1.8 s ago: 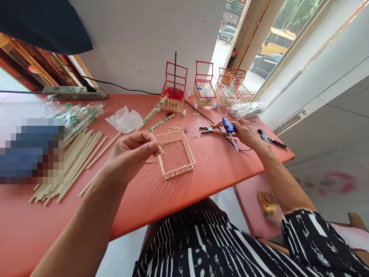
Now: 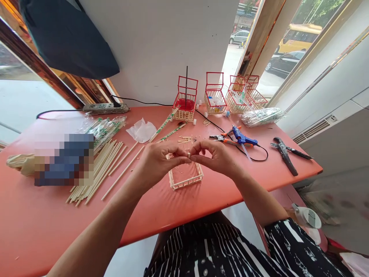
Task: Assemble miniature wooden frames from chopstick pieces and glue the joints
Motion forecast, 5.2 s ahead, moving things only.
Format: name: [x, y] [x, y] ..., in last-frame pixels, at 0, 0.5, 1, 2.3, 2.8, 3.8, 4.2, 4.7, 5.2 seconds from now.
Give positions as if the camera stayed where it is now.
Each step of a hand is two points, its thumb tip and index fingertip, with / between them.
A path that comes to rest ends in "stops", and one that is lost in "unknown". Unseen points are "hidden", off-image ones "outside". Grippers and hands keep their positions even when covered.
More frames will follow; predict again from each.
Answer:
short wooden chopstick piece: [186, 155] [188, 153] hidden [192, 158] [192, 146] [192, 145] [194, 146] [197, 148] [199, 151]
left hand: [193, 157]/[187, 160] [196, 156]/[188, 161] [189, 162]/[191, 166] [179, 163]/[181, 166] [180, 149]/[181, 155] [188, 147]/[190, 152] [188, 148]/[189, 156] [192, 152]/[191, 161] [194, 154]/[191, 167]
right hand: [187, 157]/[191, 158] [190, 157]/[192, 157] [197, 154]/[200, 156] [206, 159]/[207, 162] [206, 148]/[205, 149] [206, 148]/[207, 149] [207, 147]/[207, 150] [210, 149]/[209, 153] [211, 150]/[211, 155]

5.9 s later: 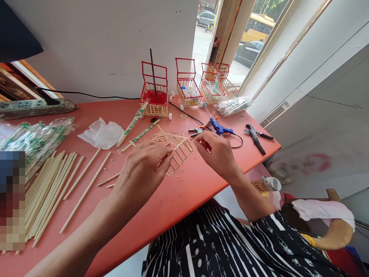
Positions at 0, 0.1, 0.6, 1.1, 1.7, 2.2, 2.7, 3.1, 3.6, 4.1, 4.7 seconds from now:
short wooden chopstick piece: [177, 146] [176, 146] [179, 148] [182, 149] stops
left hand: [171, 151]/[174, 158] [170, 152]/[173, 156] [173, 153]/[175, 155] [178, 154]/[176, 163] [179, 156]/[178, 165] [178, 156]/[179, 163] [177, 158]/[178, 166] [179, 158]/[179, 167] [179, 159]/[179, 166] [177, 157]/[177, 163] [179, 159]/[177, 167]
right hand: [196, 141]/[196, 145] [198, 139]/[197, 141] [194, 146]/[193, 148] [188, 146]/[192, 148] [189, 145]/[192, 149] [188, 146]/[191, 149] [189, 147]/[192, 152] [189, 147]/[192, 153] [190, 146]/[191, 153] [189, 146]/[193, 153] [188, 150]/[191, 153]

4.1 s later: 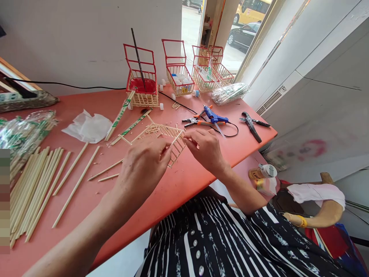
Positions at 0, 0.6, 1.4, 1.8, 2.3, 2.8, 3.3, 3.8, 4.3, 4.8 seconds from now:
miniature unpainted wooden basket frame: [163, 142] [163, 142] [163, 142] [163, 142] [163, 142] [148, 142] [143, 140] stops
short wooden chopstick piece: [175, 140] [176, 141] [177, 143] [178, 146] [169, 143] [148, 134] [145, 129] [140, 131] stops
left hand: [168, 147]/[169, 153] [171, 148]/[170, 157] [170, 151]/[171, 159] [173, 153]/[173, 161] [163, 149]/[165, 153] [134, 137]/[138, 141] [130, 133]/[135, 136] unknown
right hand: [182, 135]/[186, 143] [181, 139]/[185, 143] [184, 139]/[188, 146] [183, 141]/[188, 147] [191, 134]/[190, 136] [170, 135]/[160, 125] [157, 136]/[160, 137] [156, 139]/[160, 139] [156, 138]/[156, 137] [154, 139]/[154, 137]

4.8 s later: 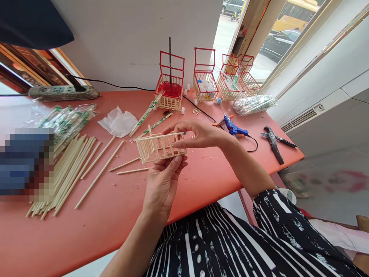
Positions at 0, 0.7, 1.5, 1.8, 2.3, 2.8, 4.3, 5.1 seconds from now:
left hand: [184, 155]/[176, 152] [181, 156]/[175, 152] [180, 156]/[175, 152] [180, 157]/[174, 154] [180, 156]/[173, 155] [180, 157]/[174, 153] [181, 156]/[173, 148] [177, 160]/[170, 148]
right hand: [173, 146]/[172, 143] [171, 148]/[180, 144] [173, 148]/[184, 147] [173, 147]/[176, 147] [173, 151]/[181, 148] [174, 151]/[183, 148] [175, 150]/[176, 145] [180, 132]/[182, 133]

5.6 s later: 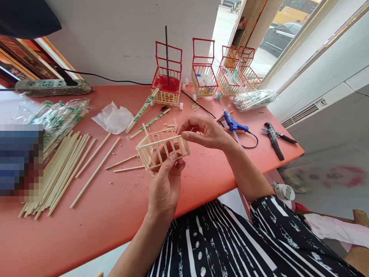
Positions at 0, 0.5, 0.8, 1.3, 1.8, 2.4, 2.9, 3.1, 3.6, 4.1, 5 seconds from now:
miniature unpainted wooden basket frame: [163, 149] [163, 148] [163, 148] [163, 149] [167, 148] [169, 148] [167, 144] [167, 145] [168, 147] [170, 151] [173, 149]
short wooden chopstick piece: [160, 142] [159, 142] [159, 142] [159, 142] [165, 144] [166, 145] [165, 136] [165, 135] [167, 141] [169, 152] [173, 142]
left hand: [178, 152]/[168, 147] [178, 152]/[167, 147] [178, 153]/[167, 147] [180, 153]/[170, 148] [185, 155]/[174, 149] [185, 155]/[176, 150] [182, 155]/[172, 150] [183, 156]/[173, 151] [182, 164]/[172, 156] [179, 172]/[172, 165] [127, 190]/[138, 193]
right hand: [178, 136]/[180, 135] [176, 138]/[182, 136] [175, 137]/[182, 137] [173, 136]/[178, 141] [173, 139]/[179, 143] [173, 140]/[183, 144] [187, 121]/[183, 131] [192, 125]/[188, 131] [193, 143]/[196, 149] [190, 150]/[194, 153] [191, 148]/[197, 152]

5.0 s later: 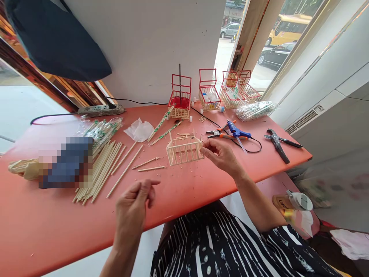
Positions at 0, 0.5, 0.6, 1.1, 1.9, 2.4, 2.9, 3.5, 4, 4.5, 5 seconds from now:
miniature unpainted wooden basket frame: [184, 150] [183, 144] [183, 142] [179, 137] [166, 134] [170, 134] [171, 136] [180, 147] stops
short wooden chopstick piece: [184, 145] [182, 137] [182, 135] [176, 129] [160, 128] [166, 130] [166, 130] [178, 139] stops
left hand: [151, 180]/[157, 186] [174, 155]/[167, 134] [175, 153]/[170, 134] [170, 146]/[166, 131] [158, 146]/[151, 128] [162, 149]/[157, 132] [163, 149]/[157, 133] [168, 154]/[168, 135] [168, 157]/[170, 138] [167, 156]/[169, 136] [168, 156]/[169, 135]
right hand: [199, 148]/[203, 153] [197, 137]/[202, 143] [197, 135]/[201, 141] [209, 123]/[208, 132] [193, 133]/[193, 138] [185, 134]/[181, 143] [188, 134]/[187, 146] [198, 138]/[193, 132] [196, 150]/[198, 145] [193, 153]/[194, 152] [192, 152]/[195, 152]

